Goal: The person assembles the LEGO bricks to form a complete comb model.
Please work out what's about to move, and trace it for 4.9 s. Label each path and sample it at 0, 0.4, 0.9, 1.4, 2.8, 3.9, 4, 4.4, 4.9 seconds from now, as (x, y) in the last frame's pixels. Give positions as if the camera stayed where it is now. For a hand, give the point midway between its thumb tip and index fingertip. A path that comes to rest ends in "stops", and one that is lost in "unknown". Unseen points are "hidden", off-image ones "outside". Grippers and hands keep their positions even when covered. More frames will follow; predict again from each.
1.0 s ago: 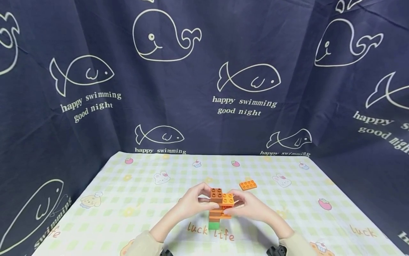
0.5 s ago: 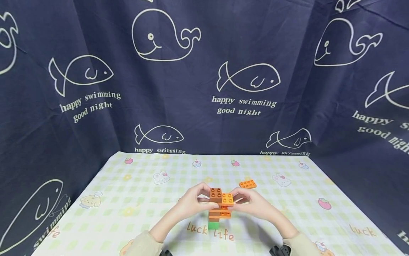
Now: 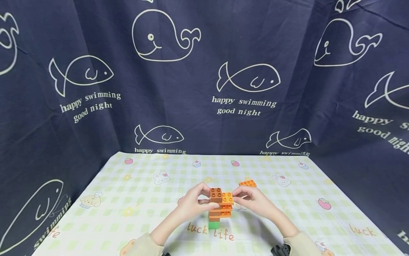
right hand: (236, 199) (239, 195) (242, 190) (244, 188) (251, 183) (252, 185) stops

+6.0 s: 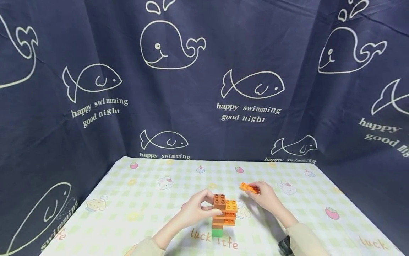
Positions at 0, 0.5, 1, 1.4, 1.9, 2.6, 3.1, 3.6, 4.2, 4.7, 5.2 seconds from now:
flat orange 2x4 LEGO plate: (249, 188) (246, 187) (245, 185) (243, 183) (240, 182) (235, 184) (229, 190) (226, 195) stops
right hand: (252, 189) (249, 188) (247, 185) (245, 183) (243, 183) (236, 184) (231, 191) (227, 196) (226, 199) stops

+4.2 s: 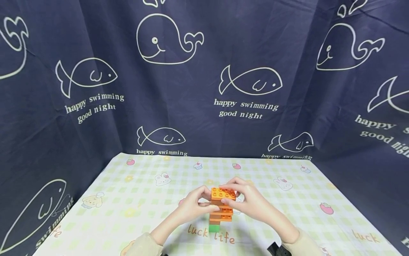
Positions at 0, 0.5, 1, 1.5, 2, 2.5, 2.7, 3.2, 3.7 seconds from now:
flat orange 2x4 LEGO plate: (223, 193) (223, 194) (223, 194) (223, 194) (223, 193) (223, 193) (223, 188) (221, 183) (220, 183)
left hand: (219, 204) (219, 204) (219, 204) (219, 204) (220, 204) (220, 203) (220, 197) (217, 192) (216, 194)
right hand: (224, 196) (224, 197) (224, 197) (228, 194) (234, 196) (234, 195) (234, 190) (232, 185) (230, 185)

